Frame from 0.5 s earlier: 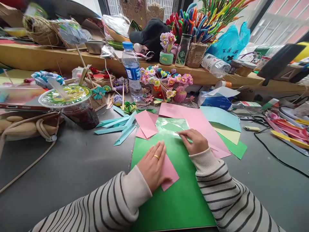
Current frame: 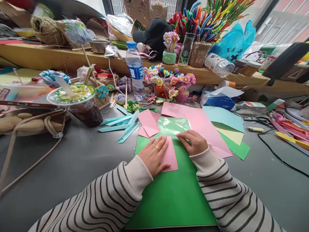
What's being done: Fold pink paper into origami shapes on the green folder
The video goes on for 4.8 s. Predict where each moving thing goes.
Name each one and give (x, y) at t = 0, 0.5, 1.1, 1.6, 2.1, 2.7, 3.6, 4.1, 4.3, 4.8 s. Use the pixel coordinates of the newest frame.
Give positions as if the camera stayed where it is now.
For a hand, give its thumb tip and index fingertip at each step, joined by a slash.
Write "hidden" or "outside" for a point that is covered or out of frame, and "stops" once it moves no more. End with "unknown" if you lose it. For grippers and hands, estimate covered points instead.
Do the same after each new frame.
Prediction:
folded pink paper rectangle: (168, 153) (168, 154) (168, 154) (168, 155) (167, 154) (168, 154) (167, 154) (166, 146) (169, 146) (168, 149)
thin white creasing tool: (186, 139) hidden hidden hidden (178, 144) (182, 155) (189, 166) (191, 137) (185, 135) hidden
left hand: (171, 166)/(168, 143) (173, 164)/(171, 142) (173, 163)/(171, 142) (173, 163)/(171, 142) (172, 161)/(170, 142) (171, 159)/(171, 142) (171, 159)/(170, 142) (172, 163)/(176, 153) (167, 158)/(175, 154) (156, 137)/(158, 136)
right hand: (179, 137)/(176, 136) (177, 138)/(175, 139) (178, 137)/(175, 137) (178, 138)/(175, 138) (179, 143)/(176, 145) (182, 154)/(178, 158) (182, 171)/(183, 175) (188, 136)/(184, 132) (183, 138)/(182, 131) (181, 145)/(173, 140)

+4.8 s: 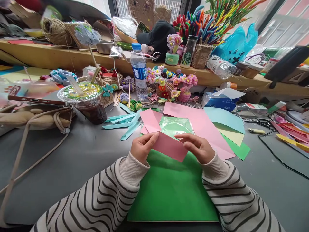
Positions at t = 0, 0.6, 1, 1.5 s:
left hand: (158, 135)/(160, 134) (167, 144)/(168, 138) (164, 139)/(164, 135) (161, 138)/(161, 134)
right hand: (183, 143)/(175, 138) (181, 147)/(176, 142) (186, 141)/(185, 141) (180, 146)/(181, 152)

